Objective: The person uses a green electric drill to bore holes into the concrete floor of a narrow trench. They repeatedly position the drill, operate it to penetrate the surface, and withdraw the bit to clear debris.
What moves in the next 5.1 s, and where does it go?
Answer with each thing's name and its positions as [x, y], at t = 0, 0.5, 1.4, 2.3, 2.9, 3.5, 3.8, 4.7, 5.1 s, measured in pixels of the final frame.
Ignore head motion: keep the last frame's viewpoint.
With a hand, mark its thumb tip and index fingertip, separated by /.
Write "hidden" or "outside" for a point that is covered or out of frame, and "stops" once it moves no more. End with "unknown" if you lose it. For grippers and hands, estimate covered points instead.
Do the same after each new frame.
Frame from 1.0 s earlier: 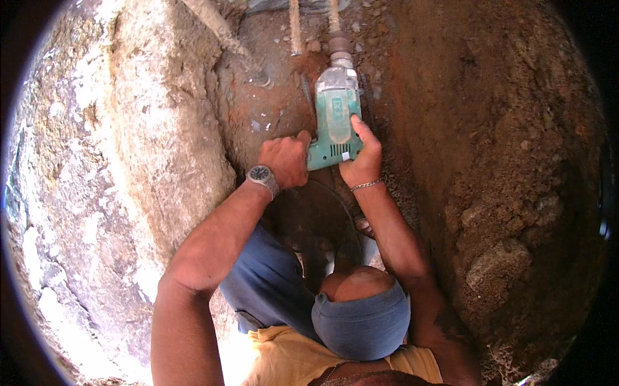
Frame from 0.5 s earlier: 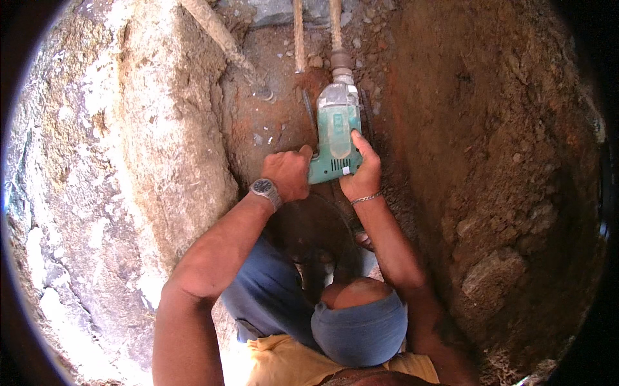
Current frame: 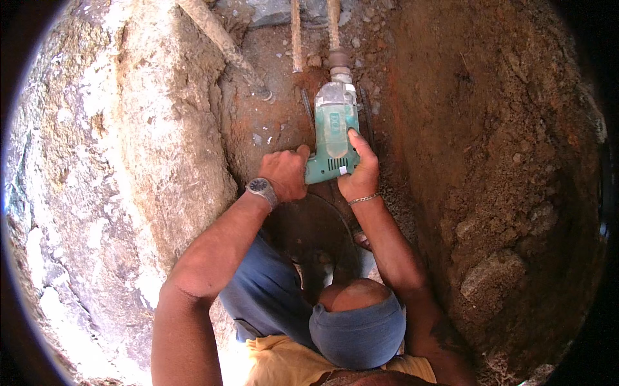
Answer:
left hand: [298, 182]/[299, 157] [304, 184]/[303, 158] [283, 180]/[287, 157] [300, 178]/[301, 161] [290, 176]/[294, 158] [293, 180]/[297, 162] [303, 182]/[306, 163] stops
right hand: [355, 132]/[343, 126] [354, 129]/[346, 122] [345, 133]/[332, 127] [364, 127]/[347, 120] [353, 129]/[338, 123] [354, 124]/[343, 116] [364, 125]/[353, 117] [363, 125]/[351, 118] [364, 136]/[354, 122]

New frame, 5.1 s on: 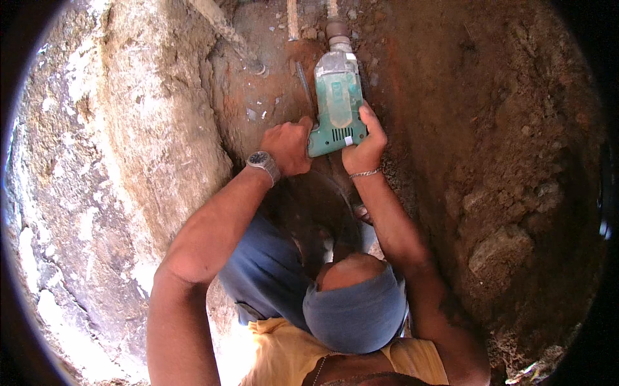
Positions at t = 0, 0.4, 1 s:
right hand: [365, 107]/[353, 94] [349, 114]/[362, 97] [355, 112]/[358, 93]

